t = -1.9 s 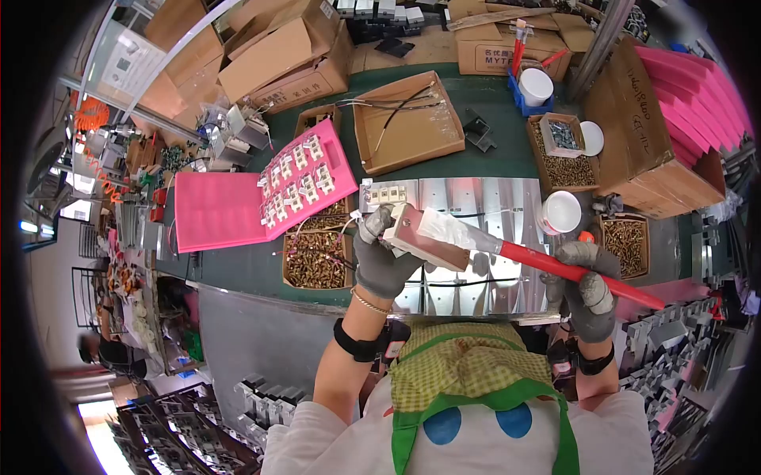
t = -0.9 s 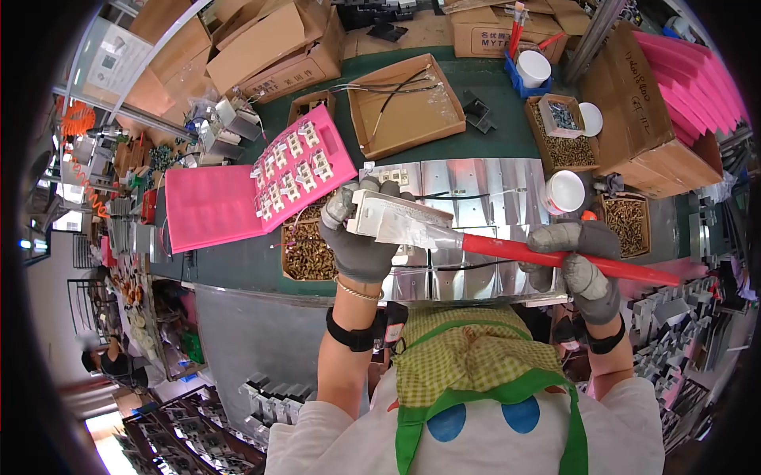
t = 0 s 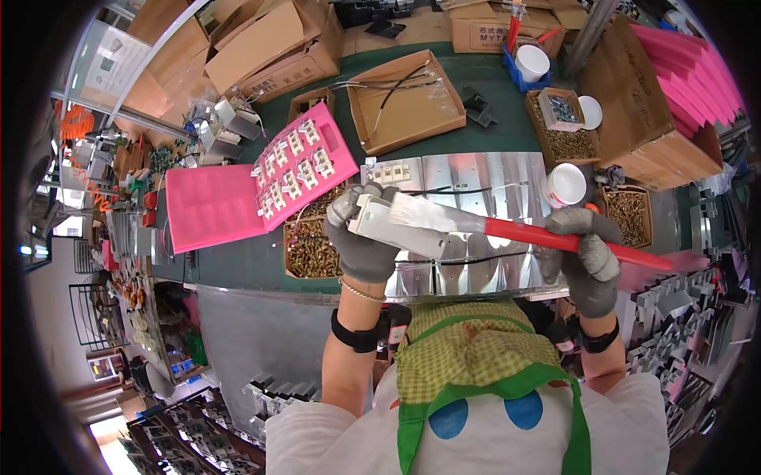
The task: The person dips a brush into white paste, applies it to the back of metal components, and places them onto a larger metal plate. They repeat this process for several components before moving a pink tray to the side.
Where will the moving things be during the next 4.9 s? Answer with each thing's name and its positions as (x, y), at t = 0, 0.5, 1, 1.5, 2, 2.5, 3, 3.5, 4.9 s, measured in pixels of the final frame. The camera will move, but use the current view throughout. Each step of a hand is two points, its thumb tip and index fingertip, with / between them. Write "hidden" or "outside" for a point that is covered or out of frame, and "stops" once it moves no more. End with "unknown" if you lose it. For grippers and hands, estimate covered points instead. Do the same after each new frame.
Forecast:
red-handled brush: (541, 236) (559, 249) (548, 255) (579, 236) (429, 230) (406, 276) (405, 279) (432, 274) (635, 224)
cream module with metal back: (401, 228) (381, 217) (389, 216) (386, 220) (410, 278) (392, 285) (392, 284) (402, 280) (402, 280)
pink foam tray: (213, 207) (213, 207) (213, 207) (213, 207) (213, 207) (213, 207) (213, 207) (206, 206) (298, 157)
left hand: (336, 205)/(359, 202) (320, 196)/(348, 189) (331, 187)/(367, 189) (327, 184)/(344, 198) (372, 271)/(357, 261) (363, 287)/(357, 285) (366, 290)/(359, 284) (211, 224)/(205, 234) (258, 214)/(265, 213)
right hand: (587, 243)/(547, 224) (583, 254)/(556, 236) (585, 266)/(557, 246) (594, 220)/(558, 211) (424, 276)/(423, 261) (405, 289)/(412, 266) (403, 289)/(409, 262) (418, 287)/(429, 268) (640, 209)/(625, 211)

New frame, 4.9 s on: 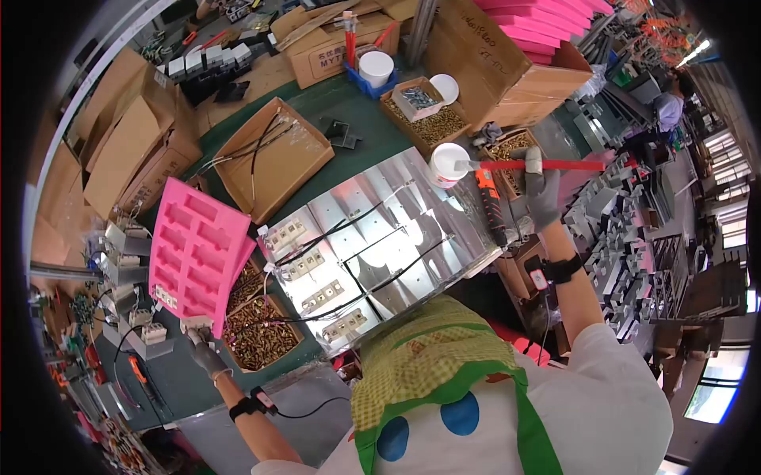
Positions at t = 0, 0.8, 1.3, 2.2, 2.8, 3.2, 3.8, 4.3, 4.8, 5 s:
red-handled brush: (529, 165) (488, 176) (492, 175) (470, 206) (468, 212) (478, 220) (500, 216) (477, 212) (486, 204) (481, 209)
cream module with metal back: (196, 324) (253, 298) (337, 255) (357, 250) (350, 256) (331, 257) (319, 264) (327, 266) (318, 267) (312, 268)
left hand: (188, 329)/(194, 324) (223, 340)/(246, 341) (302, 258)/(309, 266) (306, 246)/(320, 243) (293, 243)/(308, 267) (299, 255)/(315, 241) (303, 260)/(297, 245) (308, 262)/(290, 250) (310, 262)/(283, 251) (281, 272)/(278, 244)
right hand: (528, 150)/(514, 159) (488, 167)/(478, 171) (497, 166)/(486, 169) (510, 199)/(469, 192) (503, 200)/(463, 197) (502, 215)/(472, 210) (525, 208)/(492, 203) (507, 198)/(475, 200) (517, 188)/(483, 190) (512, 193)/(478, 196)

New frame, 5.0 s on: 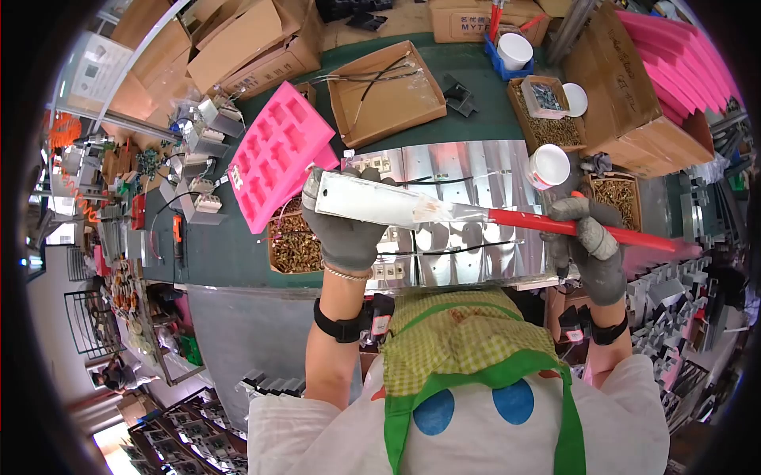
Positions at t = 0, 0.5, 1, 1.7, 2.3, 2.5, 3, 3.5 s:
red-handled brush: (553, 224) (537, 204) (559, 190) (471, 148) (453, 145) (452, 145) (490, 131) (318, 96)
cream module with metal back: (370, 201) (391, 207) (368, 194) (442, 164) (430, 152) (431, 154) (422, 154) (422, 154)
left hand: (339, 192)/(348, 166) (367, 193)/(370, 172) (321, 169)/(336, 171) (403, 157)/(399, 154) (403, 147)/(396, 136) (405, 148)/(397, 137) (213, 159)/(201, 167) (225, 166)/(227, 173)
right hand: (588, 224)/(557, 211) (589, 210)/(551, 192) (570, 156)/(530, 168) (460, 165)/(462, 150) (449, 160)/(451, 143) (449, 162)/(451, 144) (473, 141)/(474, 127) (310, 109)/(316, 85)

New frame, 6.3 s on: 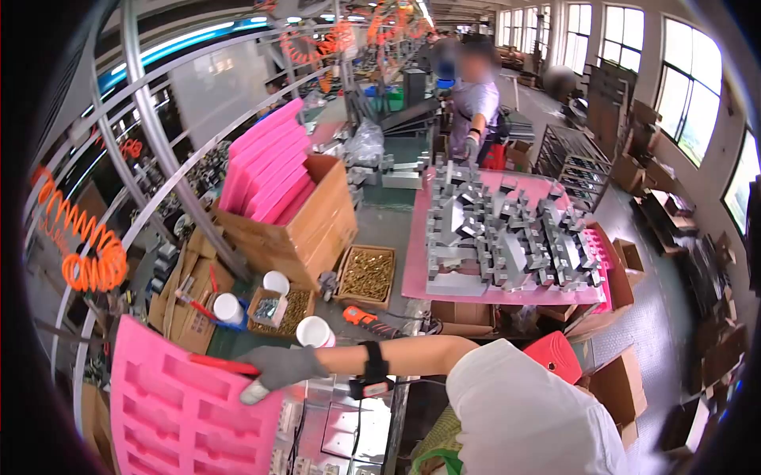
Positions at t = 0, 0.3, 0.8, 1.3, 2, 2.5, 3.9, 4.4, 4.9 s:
red-handled brush: (250, 370) (536, 252) (676, 280) (641, 289) (636, 282) (628, 262) (614, 297) (610, 296) (608, 293)
cream module with metal back: hidden hidden (498, 281) (517, 244) (540, 236) (534, 245) (548, 243) (537, 263) (527, 270)
pink foam tray: (190, 410) (435, 257) (679, 232) (626, 262) (616, 270) (607, 267) (599, 282) stops
left hand: outside/(290, 472) (386, 364)/(398, 357) (465, 254)/(479, 255) (492, 215)/(502, 222) (517, 212)/(526, 219) (511, 220)/(519, 230) (543, 234)/(527, 225) (522, 243)/(521, 251) (520, 266)/(505, 253)
right hand: (250, 404)/(232, 384) (528, 265)/(514, 257) (675, 266)/(674, 271) (635, 282)/(641, 283) (630, 276)/(632, 278) (620, 260)/(623, 260) (611, 288)/(611, 287) (606, 291)/(607, 289) (603, 287)/(605, 278)

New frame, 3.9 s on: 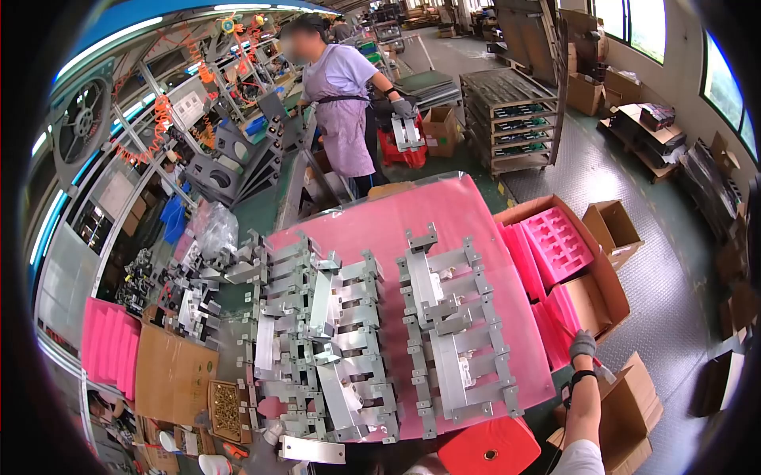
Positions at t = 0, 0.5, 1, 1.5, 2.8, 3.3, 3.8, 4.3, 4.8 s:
red-handled brush: (585, 354) (580, 346) (575, 346) hidden hidden (155, 461) (198, 459) (195, 457) outside
cream module with metal back: (313, 450) (327, 455) (317, 457) hidden hidden hidden hidden outside hidden
left hand: (293, 444)/(282, 414) (290, 433)/(300, 437) (299, 460)/(285, 434) unknown
right hand: (579, 339)/(581, 335) (573, 340)/(575, 335) (567, 337)/(570, 321) unknown

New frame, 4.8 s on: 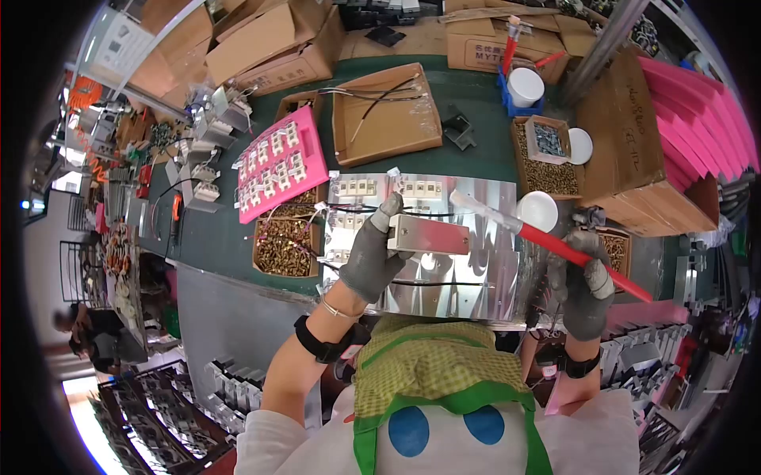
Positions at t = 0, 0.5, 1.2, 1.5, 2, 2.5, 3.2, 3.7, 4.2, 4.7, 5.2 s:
red-handled brush: (559, 248) (467, 280) (451, 290) (494, 283) (456, 295) (458, 286) (510, 288) (498, 260) (492, 254) (349, 277) (355, 271)
cream module with metal back: (429, 235) (372, 257) (355, 259) (357, 254) (371, 258) (365, 264) (335, 256) (345, 252) (325, 237) (260, 97) (280, 89)
left hand: (414, 244)/(408, 194) (358, 257)/(338, 219) (315, 230)/(339, 214) (319, 227)/(337, 211) (356, 259)/(339, 220) (329, 237)/(343, 214) (290, 223)/(306, 216) (344, 248)/(322, 213) (322, 234)/(306, 215) (203, 109)/(225, 113) (225, 87)/(253, 92)
right hand: (599, 261)/(571, 240) (489, 302)/(473, 265) (461, 313)/(445, 277) (506, 306)/(489, 271) (479, 321)/(459, 282) (489, 316)/(470, 269) (532, 304)/(506, 274) (528, 265)/(502, 241) (538, 260)/(510, 236) (322, 272)/(323, 252) (326, 258)/(336, 237)

